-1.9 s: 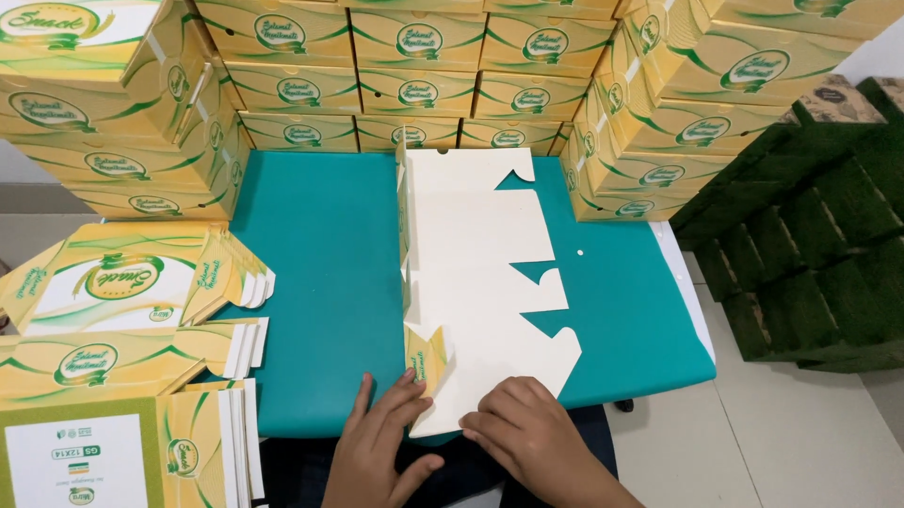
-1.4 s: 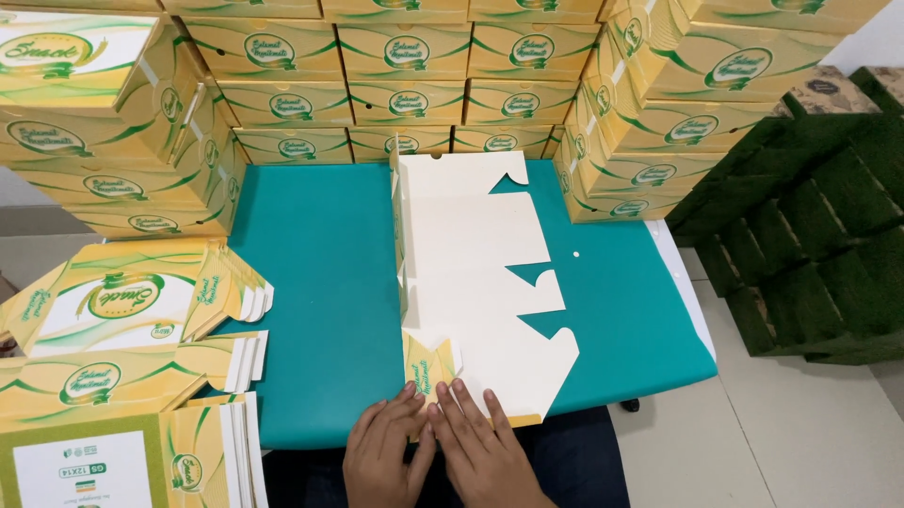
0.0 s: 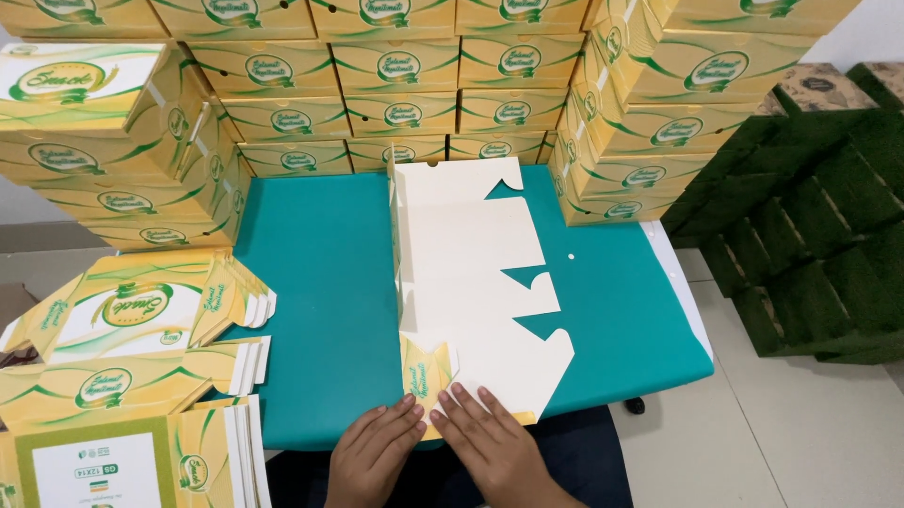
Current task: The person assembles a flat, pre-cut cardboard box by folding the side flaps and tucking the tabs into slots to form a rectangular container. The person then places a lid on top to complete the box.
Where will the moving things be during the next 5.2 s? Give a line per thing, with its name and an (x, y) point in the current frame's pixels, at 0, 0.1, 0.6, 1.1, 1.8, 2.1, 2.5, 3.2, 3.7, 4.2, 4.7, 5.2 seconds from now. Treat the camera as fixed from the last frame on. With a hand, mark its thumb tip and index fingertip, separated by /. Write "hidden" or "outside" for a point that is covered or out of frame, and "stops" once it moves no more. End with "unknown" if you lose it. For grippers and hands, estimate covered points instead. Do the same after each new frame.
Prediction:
yellow and green cardboard snack box: (473, 294) (474, 294) (478, 319) (461, 356) (468, 333) (475, 328) (478, 329) (478, 328) (478, 326) (478, 325) stops
left hand: (412, 439)/(427, 424) (415, 440)/(426, 425) (387, 459)/(395, 443) (305, 384)/(315, 375) (330, 391)/(304, 358) (332, 377)/(327, 352) (373, 410)/(363, 373) (397, 423)/(371, 367) (385, 419)/(375, 367) (400, 410)/(376, 367) (422, 419)/(404, 363) (418, 427)/(416, 374)
right hand: (459, 449)/(434, 413) (478, 446)/(453, 411) (541, 424)/(515, 388) (435, 462)/(419, 445) (378, 377)/(381, 351) (376, 355)/(380, 322) (376, 402)/(366, 347) (388, 427)/(386, 366) (391, 431)/(402, 372) (416, 450)/(411, 368) (476, 413)/(458, 385) (453, 350)/(463, 355)

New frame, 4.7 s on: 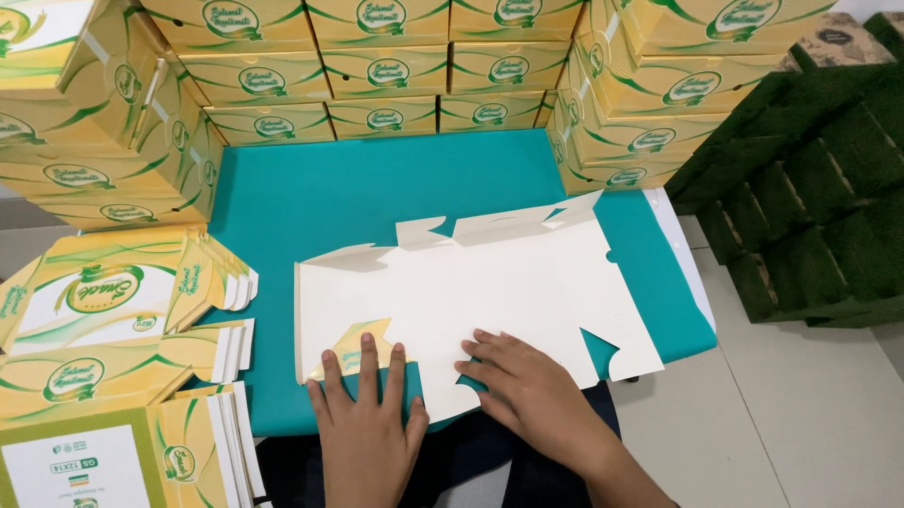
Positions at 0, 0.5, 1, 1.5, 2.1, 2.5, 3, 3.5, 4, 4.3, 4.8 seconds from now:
left hand: (418, 401)/(399, 345) (415, 410)/(411, 356) (442, 446)/(413, 356) (454, 424)/(420, 351) (455, 419)/(418, 351) (476, 416)/(423, 353) (532, 410)/(477, 333) (533, 412)/(489, 327) (527, 420)/(487, 327) (532, 417)/(489, 325) (564, 372)/(566, 300)
right hand: (476, 395)/(456, 367) (450, 331)/(461, 335) (450, 329)/(445, 324) (426, 405)/(422, 346) (434, 407)/(432, 346) (561, 387)/(535, 346) (547, 313)/(544, 290) (530, 308)/(539, 265) (525, 361)/(521, 309) (559, 361)/(564, 308) (555, 366)/(566, 310)

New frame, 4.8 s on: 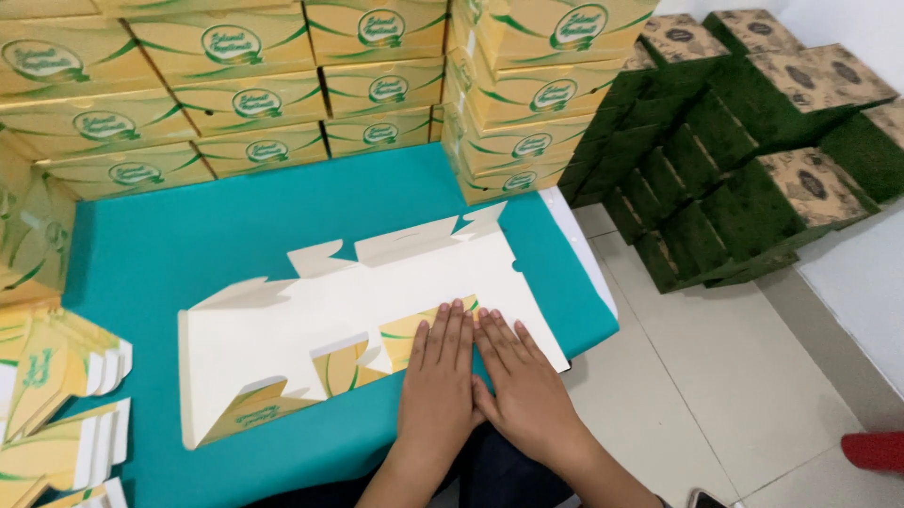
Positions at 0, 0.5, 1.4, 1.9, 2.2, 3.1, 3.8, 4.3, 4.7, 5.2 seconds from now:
yellow and green cardboard snack box: (370, 322) (360, 325) (367, 315) (365, 318) (338, 307) (331, 310) (324, 313) (319, 314) (320, 314) (315, 308)
left hand: (483, 382)/(471, 311) (509, 400)/(485, 314) (513, 396)/(498, 319) (446, 340)/(438, 297) (419, 318)/(418, 302) (421, 320)/(427, 307) (422, 318)/(420, 317) (377, 349)/(376, 334) (318, 389)/(282, 369) (332, 359)/(332, 355)
right hand: (470, 380)/(472, 322) (536, 329)/(523, 304) (502, 356)/(511, 302) (512, 331)/(545, 280) (491, 315)/(492, 298) (466, 311)/(469, 294) (448, 309)/(429, 293) (435, 315)/(424, 306) (438, 315)/(427, 311) (441, 315)/(427, 313)

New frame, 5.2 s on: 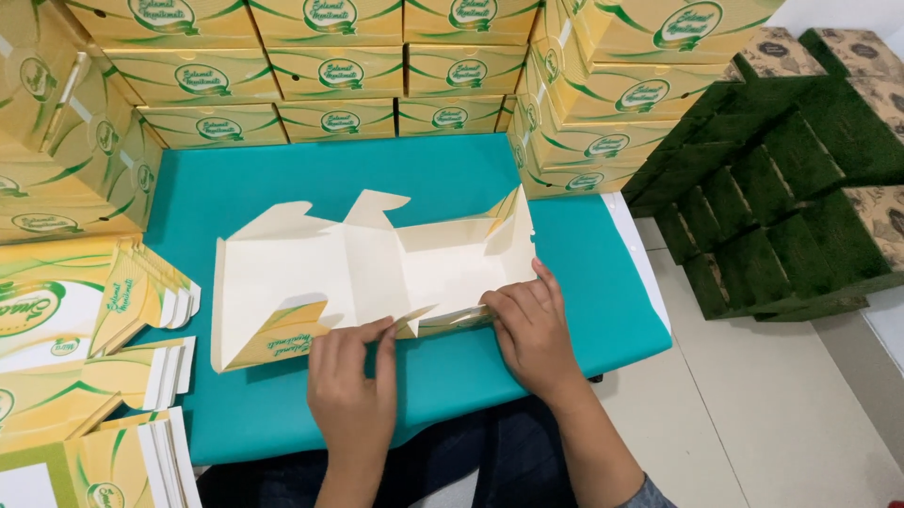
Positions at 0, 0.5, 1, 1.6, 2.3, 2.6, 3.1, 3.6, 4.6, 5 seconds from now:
yellow and green cardboard snack box: (379, 279) (381, 273) (402, 260) (404, 243) (391, 242) (388, 236) (388, 227) (380, 204) (390, 214) (386, 213)
left hand: (389, 332)/(389, 328) (409, 328)/(409, 324) (453, 316)/(463, 300) (451, 313)/(449, 306) (451, 350)/(391, 287) (388, 360)/(366, 285) (307, 353)/(325, 342) (364, 298)/(357, 290) (364, 298)/(353, 288) (356, 289)/(342, 279)
right hand: (497, 306)/(484, 302) (494, 305)/(484, 300) (495, 307)/(484, 301) (543, 294)/(538, 260) (481, 332)/(462, 312) (442, 276)/(436, 258) (418, 262)/(432, 254) (382, 282)/(381, 264) (379, 276)/(376, 265) (378, 283)/(369, 263)

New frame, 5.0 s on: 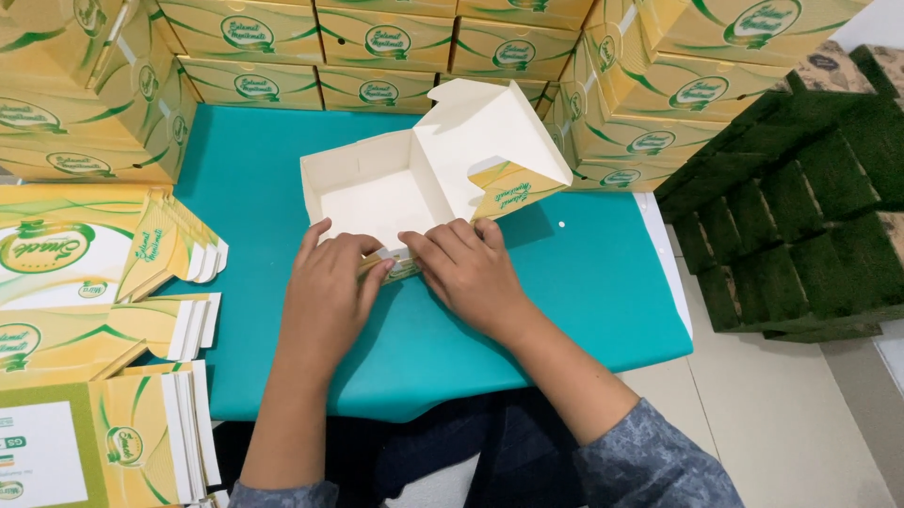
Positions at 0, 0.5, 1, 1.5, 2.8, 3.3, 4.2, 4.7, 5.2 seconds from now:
yellow and green cardboard snack box: (428, 188) (426, 187) (427, 188) (428, 187) (401, 216) (408, 253) (409, 259) (409, 262) (409, 270)
left hand: (389, 261)/(376, 250) (378, 253)/(366, 249) (377, 258)/(375, 263) (395, 262)/(393, 263) (322, 219)/(311, 180) (371, 266)/(315, 187) (353, 267)/(316, 184) stops
right hand: (413, 257)/(406, 236) (413, 257)/(406, 238) (416, 260)/(409, 245) (415, 259)/(407, 246) (454, 131)/(450, 113) (479, 242)/(470, 171) (492, 240)/(480, 179) (481, 243)/(475, 185) (474, 258)/(468, 189)

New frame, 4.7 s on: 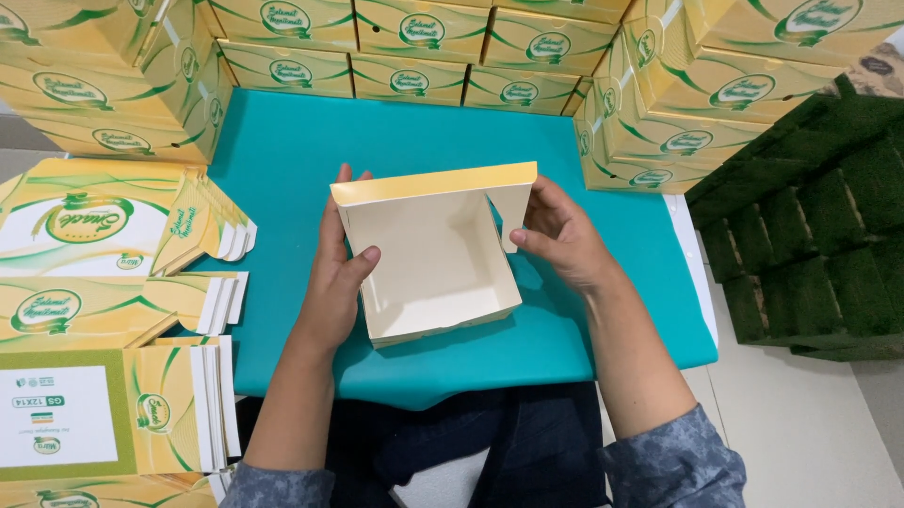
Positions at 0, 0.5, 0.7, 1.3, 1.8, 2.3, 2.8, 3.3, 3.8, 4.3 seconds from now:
yellow and green cardboard snack box: (434, 251) (434, 259) (433, 261) (433, 253) (428, 231) (431, 224) (429, 220) (430, 217) (432, 217) (419, 201)
left hand: (381, 254)/(347, 171) (378, 254)/(345, 171) (376, 255)/(343, 170) (369, 242)/(338, 170) (354, 229)/(343, 175) (344, 265)/(344, 202) (381, 268)/(375, 253) (368, 262)/(373, 255) (378, 272)/(378, 258) (363, 269)/(352, 235)
right hand: (506, 236)/(503, 177) (498, 250)/(496, 181) (502, 251)/(497, 182) (501, 242)/(500, 177) (495, 230)/(498, 177) (514, 250)/(504, 195) (506, 253)/(504, 244) (506, 249)/(504, 243) (509, 255)/(502, 249) (465, 289)/(472, 210)

